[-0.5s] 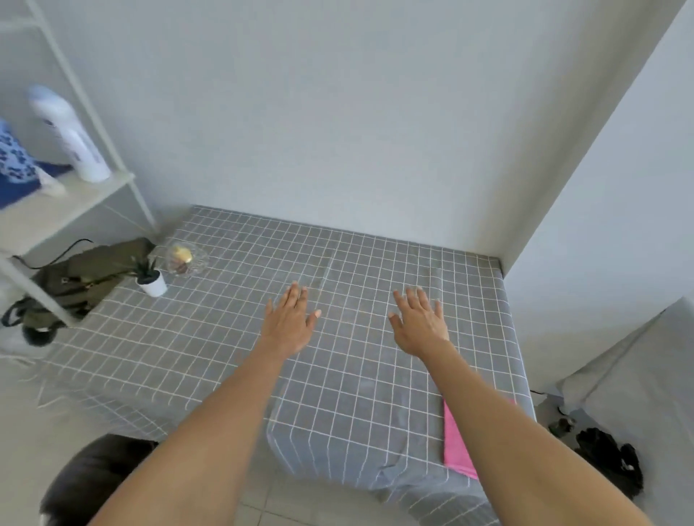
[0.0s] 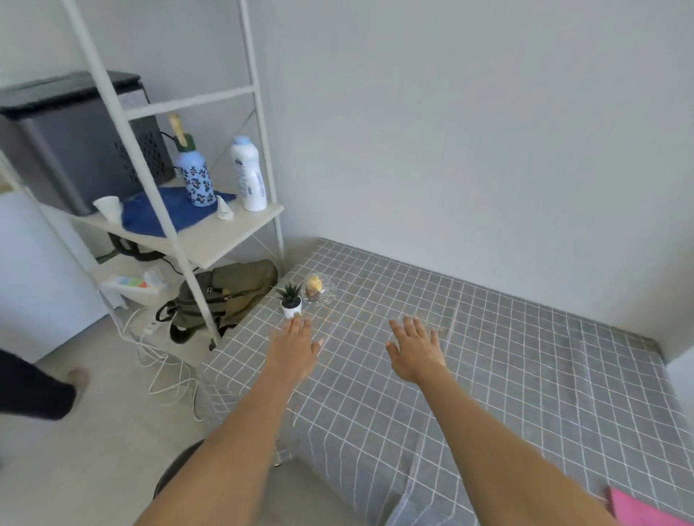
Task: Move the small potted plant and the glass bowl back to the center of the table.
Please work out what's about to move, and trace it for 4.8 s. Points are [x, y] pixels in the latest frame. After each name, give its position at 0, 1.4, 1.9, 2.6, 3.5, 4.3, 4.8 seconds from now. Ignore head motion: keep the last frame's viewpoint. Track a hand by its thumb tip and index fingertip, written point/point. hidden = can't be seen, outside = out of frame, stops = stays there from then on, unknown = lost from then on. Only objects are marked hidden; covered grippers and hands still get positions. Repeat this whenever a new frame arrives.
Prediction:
small succulent in white pot: [291, 303] [290, 304] [292, 301] [332, 291] [431, 305] [438, 300] [437, 300]
glass bowl with shells: [317, 291] [312, 288] [313, 289] [372, 312] [469, 325] [470, 312] [471, 313]
left hand: [319, 336]/[308, 314] [304, 306]/[288, 297] [303, 302]/[290, 298] [340, 298]/[326, 284] [438, 314]/[426, 295] [447, 307]/[430, 290] [446, 310]/[428, 291]
right hand: [388, 339]/[393, 316] [303, 305]/[319, 272] [304, 306]/[319, 276] [358, 326]/[383, 300] [450, 331]/[487, 316] [451, 317]/[488, 302] [451, 318]/[489, 303]

